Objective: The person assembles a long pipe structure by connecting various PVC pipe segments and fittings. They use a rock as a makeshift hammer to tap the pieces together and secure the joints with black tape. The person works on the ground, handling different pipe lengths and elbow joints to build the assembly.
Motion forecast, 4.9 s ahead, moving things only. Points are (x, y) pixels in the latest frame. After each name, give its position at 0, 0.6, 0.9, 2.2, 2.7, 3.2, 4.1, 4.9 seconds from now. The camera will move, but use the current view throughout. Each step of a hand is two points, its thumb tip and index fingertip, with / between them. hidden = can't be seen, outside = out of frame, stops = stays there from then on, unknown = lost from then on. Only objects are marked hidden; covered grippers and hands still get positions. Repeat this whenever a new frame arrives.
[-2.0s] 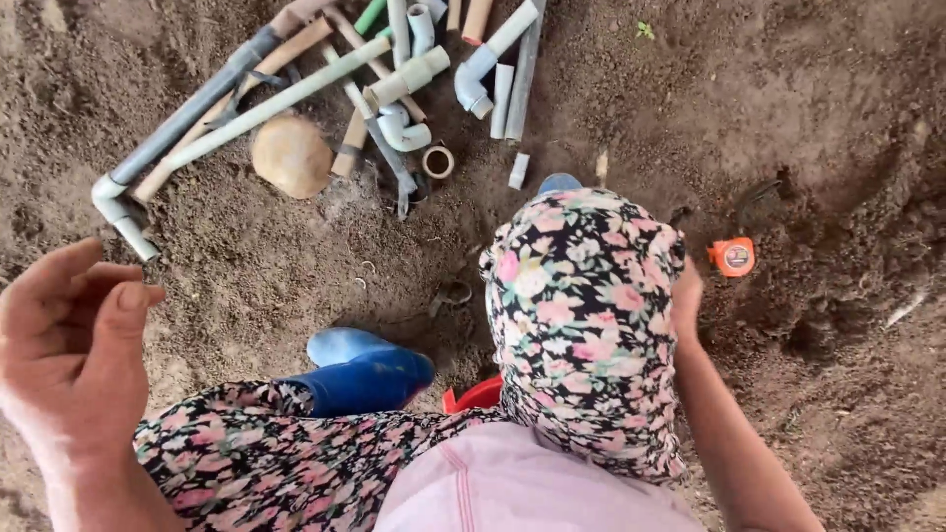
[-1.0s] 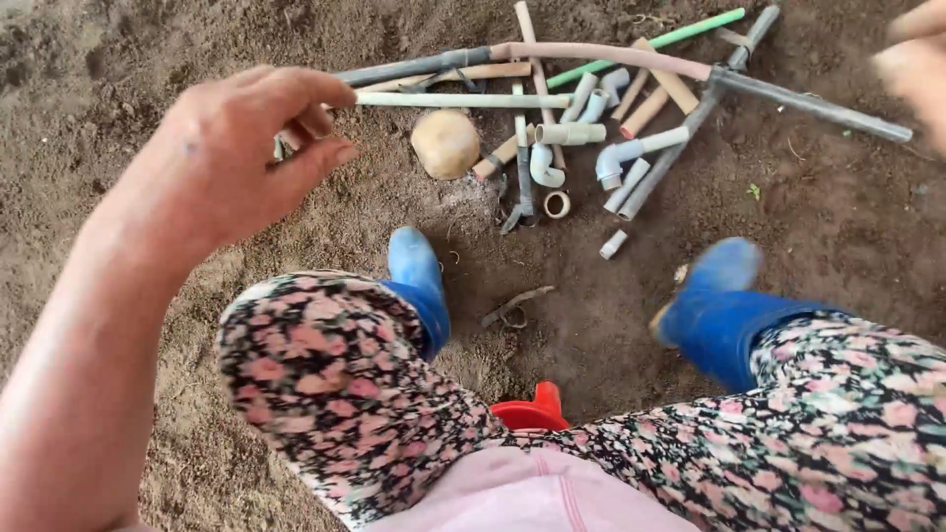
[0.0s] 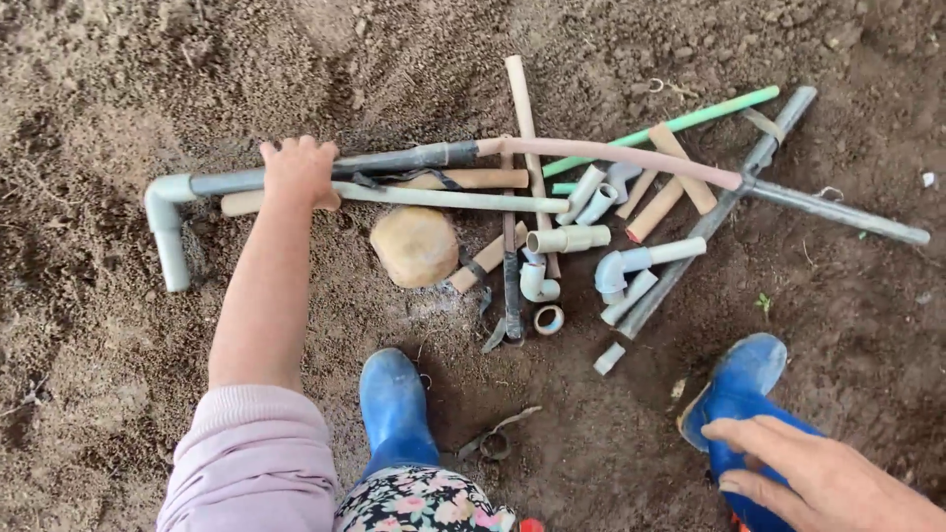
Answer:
long grey pipe joined with pink hose: (488, 148) (502, 187) (503, 187) (638, 288) (681, 230) (616, 236) (618, 253) (644, 247)
pale grey elbow fitting with short pipe: (163, 214) (139, 284) (150, 282) outside (385, 396) (172, 473) outside outside
tan hose piece: (377, 185) (376, 239) (377, 243) outside stops
long pale green pipe: (451, 199) (459, 225) (461, 224) (419, 375) stops
black rubber strip: (455, 152) (470, 195) (471, 195) (605, 299) (645, 270) (579, 269) (595, 279) (614, 273)
black rubber strip: (402, 180) (381, 237) (382, 239) hidden hidden hidden hidden hidden
left hand: (330, 205)/(326, 162) (332, 248)/(323, 227) (357, 263)/(347, 192) (377, 286)/(384, 275) (592, 332)/(604, 246) (582, 327)/(574, 267) (564, 318)/(562, 276) (583, 333)/(575, 284)
right hand: (736, 487)/(713, 440) (753, 464)/(734, 414) (744, 455)/(725, 411) (683, 361)/(715, 284) (740, 244)/(784, 215) (739, 299)/(770, 273) (647, 342)/(668, 345) (698, 375)/(723, 374)

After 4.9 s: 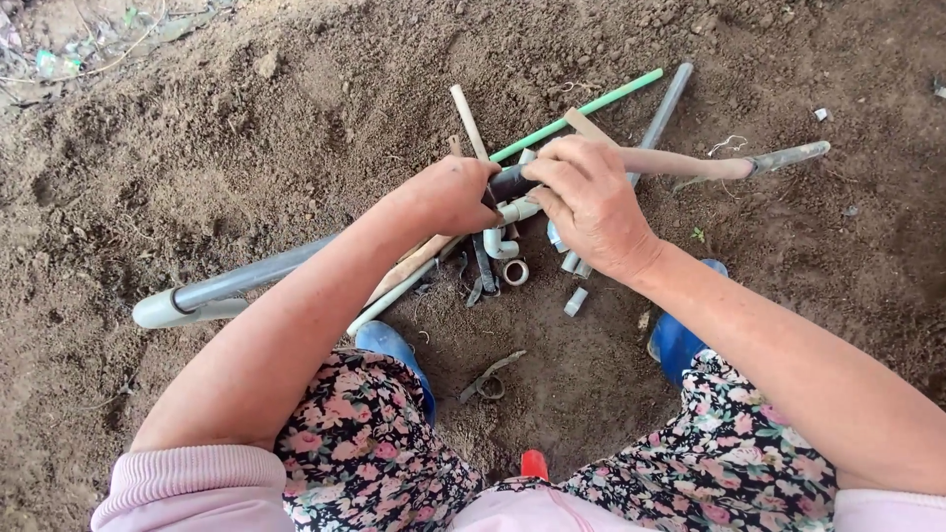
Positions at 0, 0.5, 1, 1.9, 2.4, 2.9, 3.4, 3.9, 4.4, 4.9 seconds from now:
long grey pipe joined with pink hose: (535, 174) (537, 178) (553, 164) (571, 239) (562, 219) (544, 182) (568, 234) (582, 247) (561, 251) (537, 173)
pale grey elbow fitting with short pipe: (160, 312) (152, 318) (203, 339) (198, 138) (221, 212) (217, 183) (214, 154) (239, 146) (247, 193) (222, 201)
black rubber strip: (510, 183) (510, 188) (530, 177) (547, 231) (540, 210) (533, 204) (547, 228) (560, 238) (567, 206) (534, 219)
left hand: (496, 221)/(492, 199) (503, 221)/(496, 201) (520, 232)/(512, 195) (503, 223)/(504, 215) (507, 242)/(501, 223) (505, 244)/(504, 218) (499, 242)/(506, 217) (520, 209)/(526, 220) (497, 248)/(502, 238) (499, 235)/(489, 219)
right hand: (528, 188)/(526, 170) (524, 191)/(523, 180) (562, 187)/(564, 209) (549, 189)/(538, 207) (562, 199)/(549, 187) (567, 256)/(560, 254) (567, 159)/(570, 173) (542, 187)/(549, 263) (584, 176)/(569, 159) (573, 310)/(547, 295)

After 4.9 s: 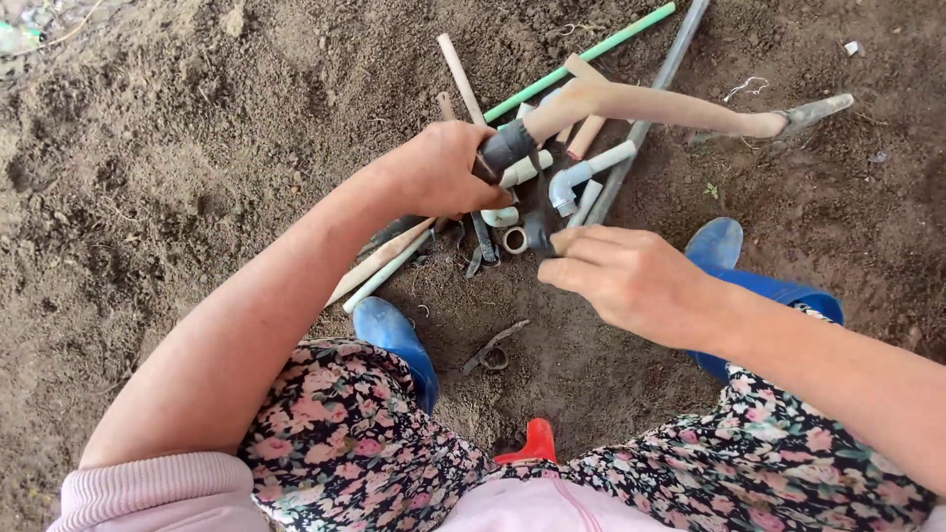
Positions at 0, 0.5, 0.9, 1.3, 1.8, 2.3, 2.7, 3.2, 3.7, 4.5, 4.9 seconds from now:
long grey pipe joined with pink hose: (535, 129) (538, 160) (543, 192) (524, 166) (497, 136) (511, 158) (514, 177) (458, 196) (425, 144) (396, 215) (392, 222)
pale grey elbow fitting with short pipe: (179, 184) (151, 196) (94, 86) (138, 214) (137, 269) (102, 213) (106, 147) (171, 184) (190, 206) hidden hidden
black rubber strip: (532, 185) (514, 162) (520, 185) (510, 164) (505, 198) (483, 163) (488, 175) (438, 187) (412, 205) (469, 297) (469, 297)
left hand: (495, 202)/(483, 185) (475, 175)/(471, 170) (478, 173)/(480, 166) (464, 184)/(466, 173) (445, 181)/(447, 167) (445, 181)/(452, 173) (447, 161)/(443, 158) (413, 196)/(415, 191) (374, 173)/(386, 162) (372, 231)/(362, 227) (369, 260)/(365, 241)
right hand: (579, 285)/(548, 271) (577, 112)/(577, 121) (529, 167)/(514, 164) (535, 178)/(524, 172) (553, 302)/(536, 299) (500, 176)/(504, 120) (440, 105)/(484, 194) (426, 159)/(422, 146) (412, 289)/(403, 287) (593, 152)/(581, 167) (590, 109)/(596, 116)

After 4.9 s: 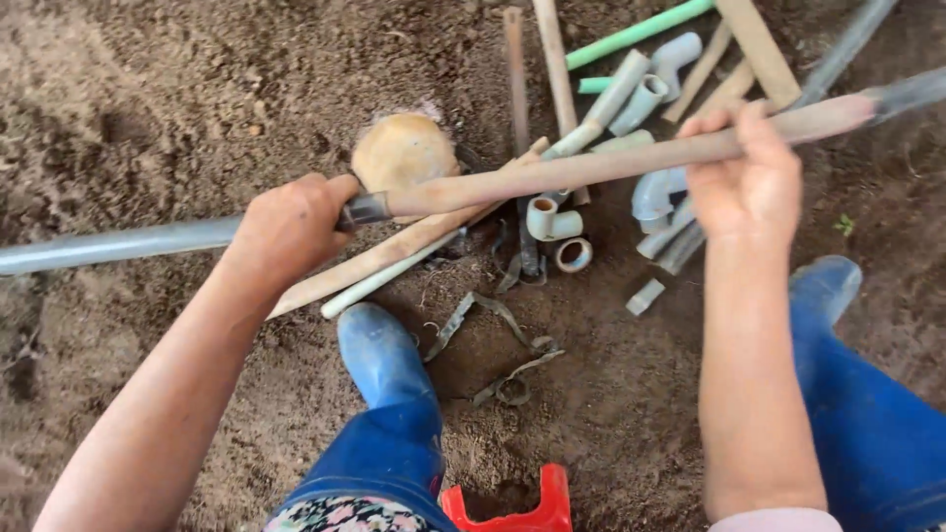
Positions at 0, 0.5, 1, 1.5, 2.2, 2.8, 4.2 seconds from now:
long grey pipe joined with pink hose: (393, 204) (439, 182) (463, 193) (492, 184) (472, 256) (541, 242) (608, 221)
pale grey elbow fitting with short pipe: hidden (17, 276) (55, 271) (66, 260) (48, 253) (61, 232) (180, 275)
left hand: (347, 236)/(340, 204) (335, 227)/(318, 205) (325, 245)/(321, 220) (122, 265)/(7, 274) (87, 237)/(81, 200) (99, 202)/(67, 182) (354, 345)/(342, 314)
right hand: (756, 96)/(756, 108) (697, 106)/(669, 120) (472, 216)/(453, 165) (482, 166)/(482, 174) (445, 292)/(447, 250) (407, 240)/(410, 232) (766, 133)/(807, 142)

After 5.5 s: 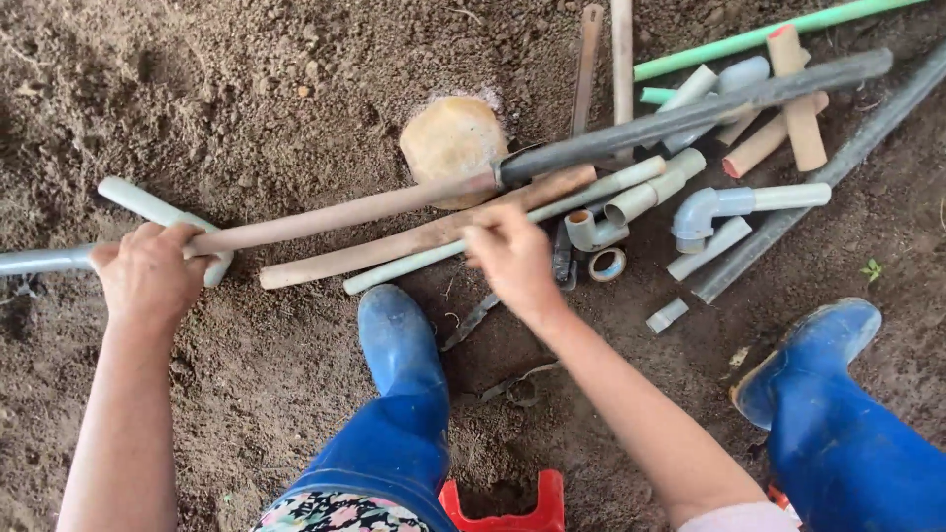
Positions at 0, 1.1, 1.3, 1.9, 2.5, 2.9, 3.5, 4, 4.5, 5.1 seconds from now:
long grey pipe joined with pink hose: (491, 177) (491, 187) (487, 195) (537, 274) (548, 300) (553, 304) (548, 276) (554, 294) (582, 286) (590, 281)
black rubber strip: (480, 236) (509, 181) (508, 172) (530, 207) (517, 238) (524, 235) (525, 212) (519, 231) (559, 229) (554, 197)
left hand: (211, 249)/(195, 238) (398, 212)/(408, 187) (392, 230)/(382, 182) (443, 300)/(382, 257) (560, 253)/(506, 246) (561, 241)/(543, 236) (560, 221)/(548, 219) (555, 234)/(542, 228) (574, 312)/(561, 297) (576, 265)/(557, 260)
right hand: (471, 232)/(471, 227) (575, 209)/(578, 166) (590, 219)/(594, 168) (640, 292)/(676, 243) (656, 318)/(639, 288) (664, 327)/(653, 295) (661, 289)/(657, 277) (622, 292)/(559, 253) (657, 310)/(596, 260) (649, 317)/(605, 251)

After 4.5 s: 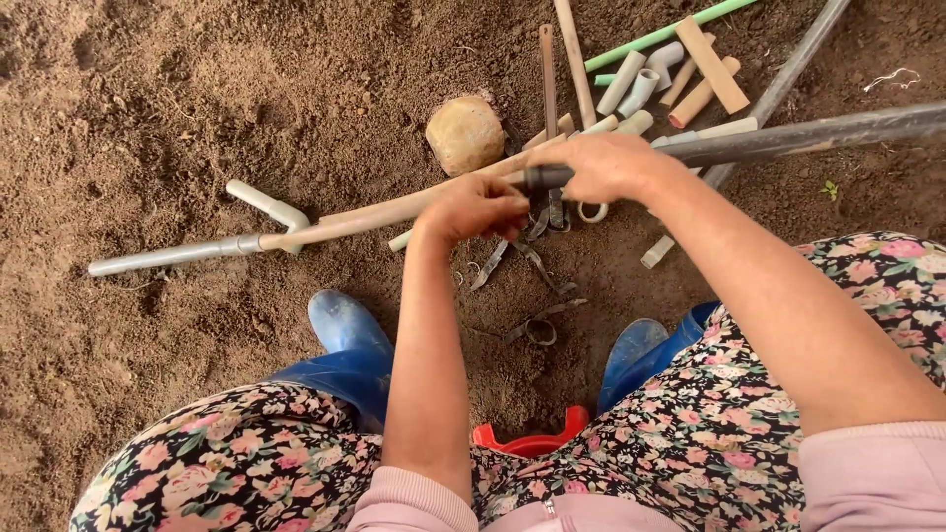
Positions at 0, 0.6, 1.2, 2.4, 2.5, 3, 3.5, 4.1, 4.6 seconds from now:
long grey pipe joined with pink hose: (520, 179) (522, 172) (534, 162) (528, 187) (533, 183) (524, 175) (524, 167) (524, 165) (523, 174)
black rubber strip: (532, 183) (536, 174) (546, 164) (531, 184) (541, 187) (539, 175) (537, 173) (537, 166) (534, 175)
left hand: (523, 207)/(521, 209) (539, 198)/(529, 200) (553, 183)/(549, 195) (519, 125)/(509, 143) (544, 156)/(532, 176) (538, 193)/(524, 184) (541, 197)/(539, 203) (541, 184)/(537, 198) (520, 169)/(527, 190)
right hand: (572, 186)/(531, 165) (563, 188)/(534, 156) (584, 167)/(541, 140) (589, 185)/(531, 167) (594, 186)/(537, 162) (598, 187)/(537, 160) (601, 182)/(540, 155) (580, 181)/(530, 155) (552, 192)/(527, 160)

